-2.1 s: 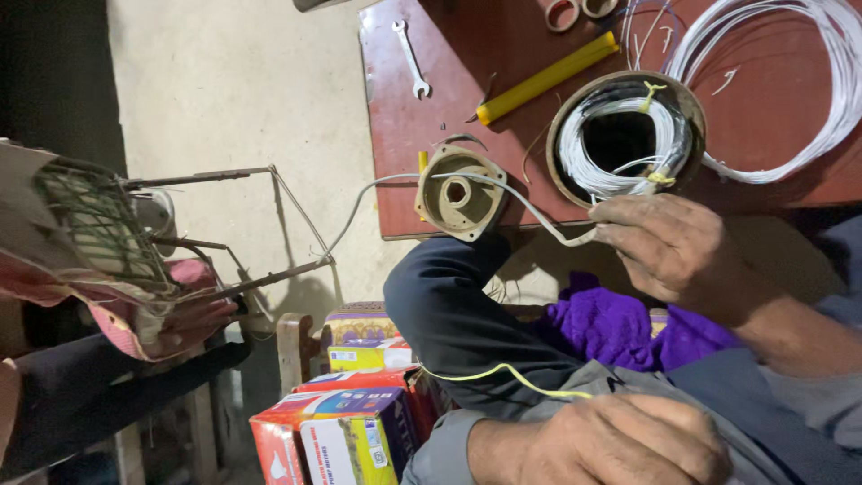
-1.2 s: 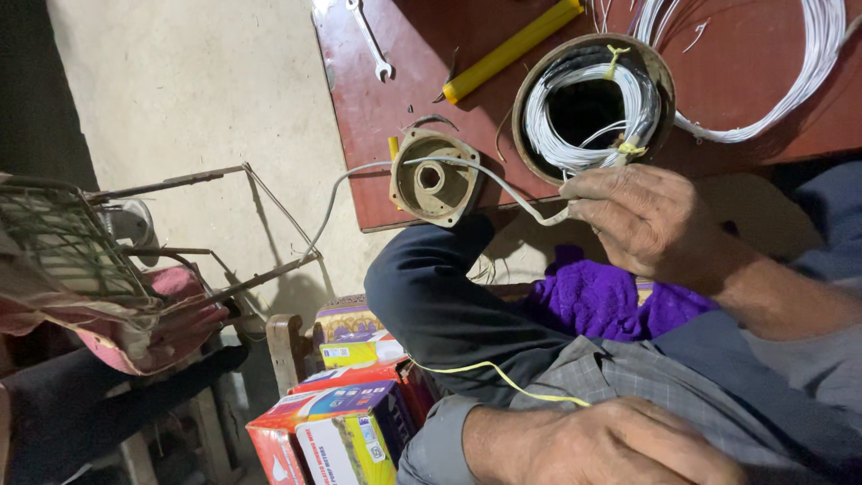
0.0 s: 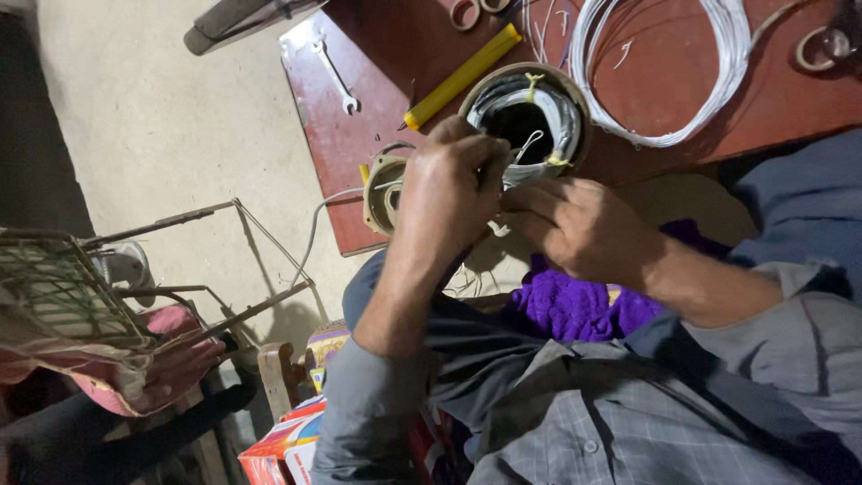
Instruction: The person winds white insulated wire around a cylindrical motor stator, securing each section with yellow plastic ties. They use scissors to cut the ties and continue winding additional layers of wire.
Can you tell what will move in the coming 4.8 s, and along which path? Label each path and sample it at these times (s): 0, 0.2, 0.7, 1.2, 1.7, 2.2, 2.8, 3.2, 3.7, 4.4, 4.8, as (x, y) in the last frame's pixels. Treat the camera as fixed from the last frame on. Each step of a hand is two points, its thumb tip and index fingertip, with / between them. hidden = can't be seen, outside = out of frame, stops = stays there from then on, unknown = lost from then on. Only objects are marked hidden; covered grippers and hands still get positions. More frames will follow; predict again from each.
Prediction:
long yellow plastic tie: (465, 276) (463, 274) (457, 269) (453, 264) (472, 219) (444, 259) (425, 292) (450, 260) (487, 215) (494, 198) (489, 195)
short looped white wire: (527, 145) (533, 141) hidden hidden hidden (517, 212) (544, 130) hidden hidden (544, 155) (544, 155)
left hand: (506, 165)/(507, 149) (518, 153)/(517, 142) (538, 137)/(528, 128) (529, 135)/(516, 117) (505, 61)/(479, 53) (501, 154)/(495, 140) (495, 203)/(499, 153) (479, 188)/(482, 154) (473, 177)/(468, 154) (470, 198)/(470, 180) (478, 203)/(477, 196)
right hand: (520, 238)/(505, 214) (522, 240)/(508, 215) (524, 238)/(512, 217) (521, 234)/(504, 210) (531, 235)/(507, 213) (556, 223)/(551, 218) (576, 105)/(579, 94) (521, 207)/(521, 192) outside (500, 240)/(503, 213) (505, 232)/(496, 215)

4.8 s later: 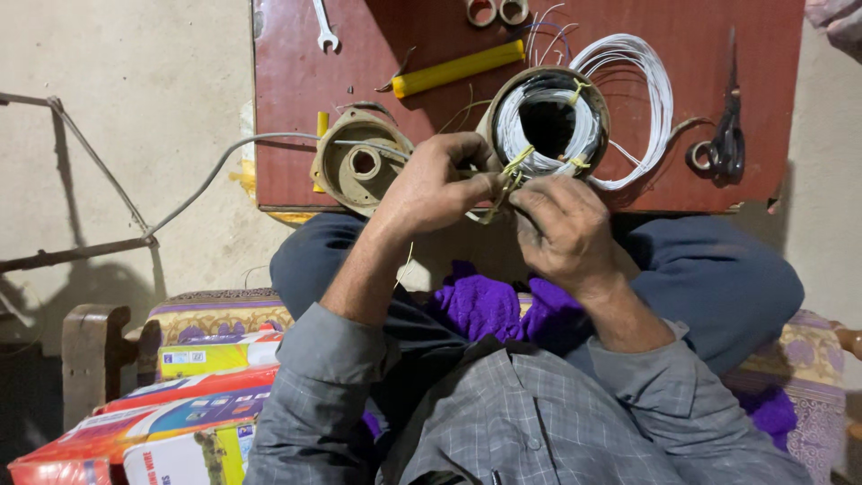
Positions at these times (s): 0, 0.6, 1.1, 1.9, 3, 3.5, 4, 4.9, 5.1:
motor stator with white windings: (544, 127) (541, 129) (521, 118) (533, 111) (530, 109) (517, 122) stops
long yellow plastic tie: (509, 175) (514, 178) (525, 164) (535, 178) (541, 148) (521, 174) (521, 171) (523, 169) (526, 161)
left hand: (494, 180)/(492, 174) (488, 160)/(484, 163) (498, 181)/(492, 173) (503, 112)/(520, 76) (519, 152)/(528, 98) (507, 132)/(514, 142) (531, 98)/(559, 100) (508, 194)/(518, 214) (521, 210)/(527, 223)
right hand: (512, 215)/(515, 195) (500, 186)/(527, 143) (521, 187)/(523, 146) (571, 198)/(567, 180) (544, 169)/(545, 163) (521, 206)/(521, 205) (506, 228)/(508, 219) (506, 107)/(508, 104) (510, 89)/(515, 88)

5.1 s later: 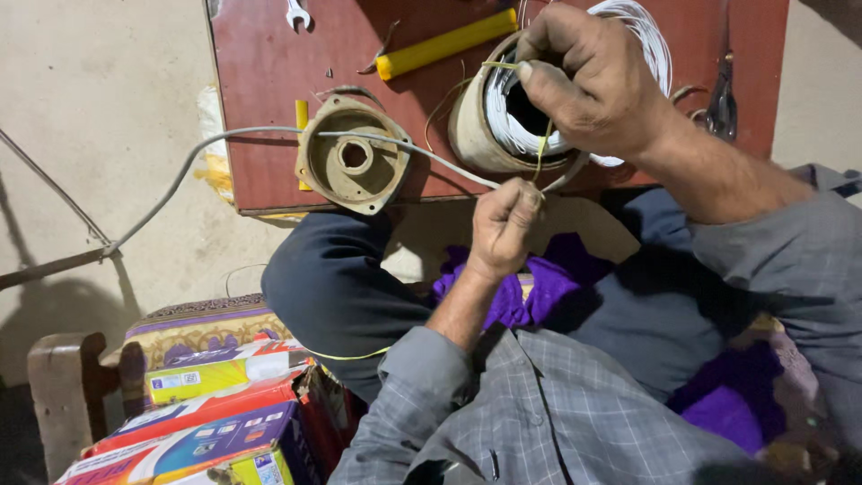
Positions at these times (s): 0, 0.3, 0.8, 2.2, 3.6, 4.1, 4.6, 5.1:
motor stator with white windings: (512, 110) (512, 110) (512, 110) (512, 110) (533, 89) stops
long yellow plastic tie: (543, 148) (560, 190) (560, 256) (559, 184) (491, 255) (490, 273) (512, 179) (518, 163)
left hand: (537, 200)/(540, 212) (521, 181)/(540, 189) (538, 199)/(549, 182) (534, 191)/(547, 173) (552, 162)/(582, 118) (545, 157)/(581, 90) (481, 186)/(490, 156) (521, 204)/(499, 181)
right hand: (529, 70)/(532, 69) (544, 67)/(547, 71) (564, 209)/(580, 192) (583, 199)/(588, 171) (553, 223)/(545, 200) (533, 188)/(529, 181) (537, 182)/(522, 173) (538, 184)/(552, 169)

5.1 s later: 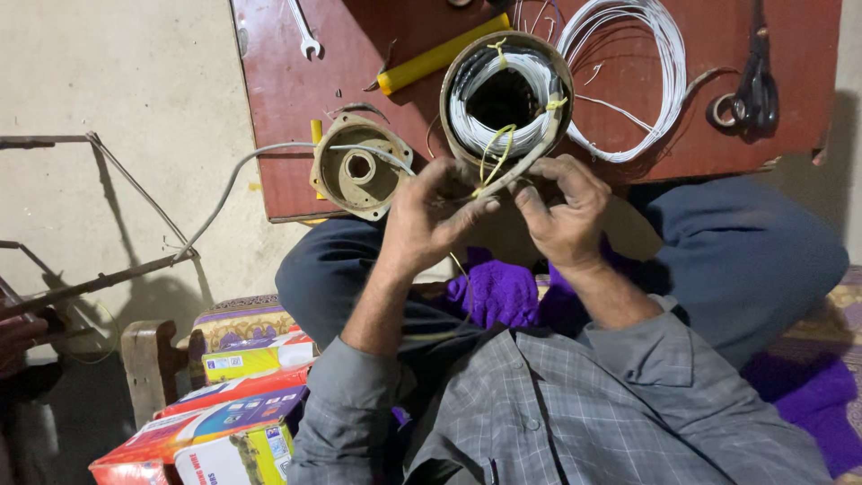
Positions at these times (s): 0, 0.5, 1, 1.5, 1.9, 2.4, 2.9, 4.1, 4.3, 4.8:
long yellow plastic tie: (488, 168) (476, 173) (463, 268) (452, 265) (498, 164) (478, 192) (496, 199) (480, 202) (478, 198) (487, 202)
left hand: (491, 208)/(472, 187) (460, 174)/(463, 163) (482, 176)/(485, 153) (488, 173)/(485, 160) (479, 178)/(478, 165) (477, 190)/(475, 162) (494, 226)/(480, 181) (496, 213)/(495, 157) (504, 209)/(497, 145) (503, 219)/(507, 177)
right hand: (517, 187)/(529, 172) (494, 177)/(502, 161) (517, 181)/(505, 160) (541, 170)/(549, 160) (514, 145)/(505, 127) (521, 114)/(523, 110) (527, 113)/(518, 111) (516, 116)/(515, 104) (519, 113)/(514, 103) (517, 107)/(513, 105)

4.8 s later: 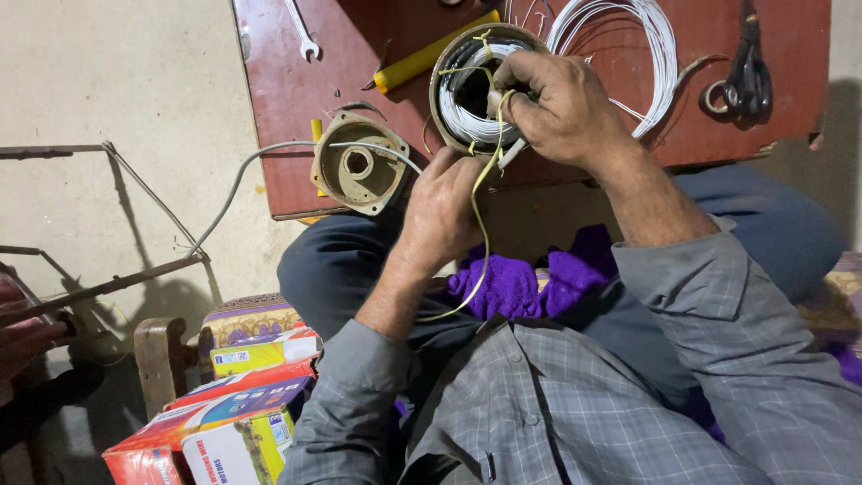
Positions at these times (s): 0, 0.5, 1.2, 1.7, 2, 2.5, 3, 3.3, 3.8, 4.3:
long yellow plastic tie: (477, 189) (485, 186) (498, 175) (494, 190) (491, 190) (496, 199) (495, 116) (504, 112) (505, 134) (520, 165)
left hand: (494, 206)/(495, 164) (485, 196)/(489, 160) (492, 170)/(479, 146) (460, 185)/(448, 179) (455, 184)/(455, 169) (472, 187)/(463, 160) (458, 133)/(427, 98) (482, 133)/(462, 95) (474, 175)/(457, 153) (482, 209)/(477, 192)
right hand: (503, 95)/(500, 94) (500, 94)/(499, 91) (499, 122)/(499, 109) (509, 141)/(481, 128) (510, 140)/(485, 123) (502, 155)/(482, 137) (508, 119)/(485, 121) (520, 118)/(497, 109) (504, 141)/(501, 107) (577, 170)/(570, 154)

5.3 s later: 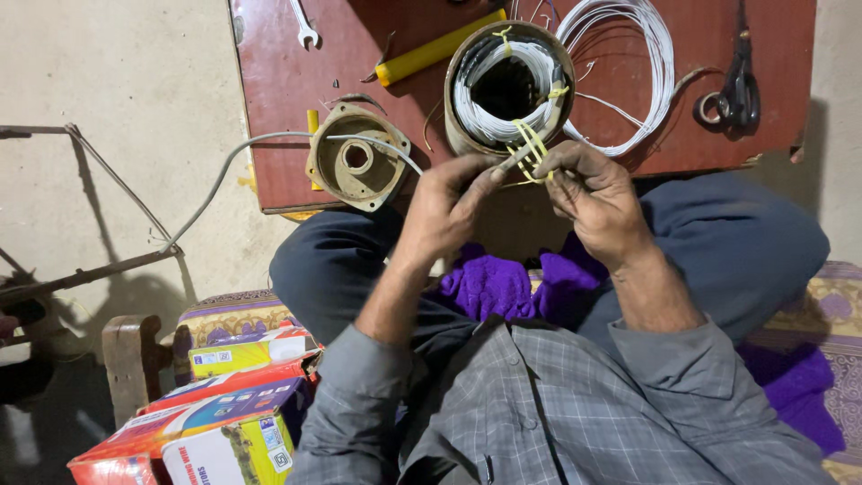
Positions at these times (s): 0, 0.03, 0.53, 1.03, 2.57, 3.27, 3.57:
motor stator with white windings: (509, 89) (509, 89) (513, 91) (515, 94) hidden (535, 96) (535, 96)
long yellow plastic tie: (533, 155) (534, 156) (526, 164) (547, 194) (497, 278) (552, 212) (535, 207)
left hand: (498, 178)/(498, 171) (498, 177)/(498, 169) (491, 151)/(477, 147) (488, 155)/(479, 133) unknown
right hand: (552, 175)/(542, 177) (551, 175)/(541, 177) (547, 178)/(536, 177) (567, 222)/(557, 227) (516, 225)/(510, 217) (568, 222)/(553, 218) (545, 220)/(538, 250)

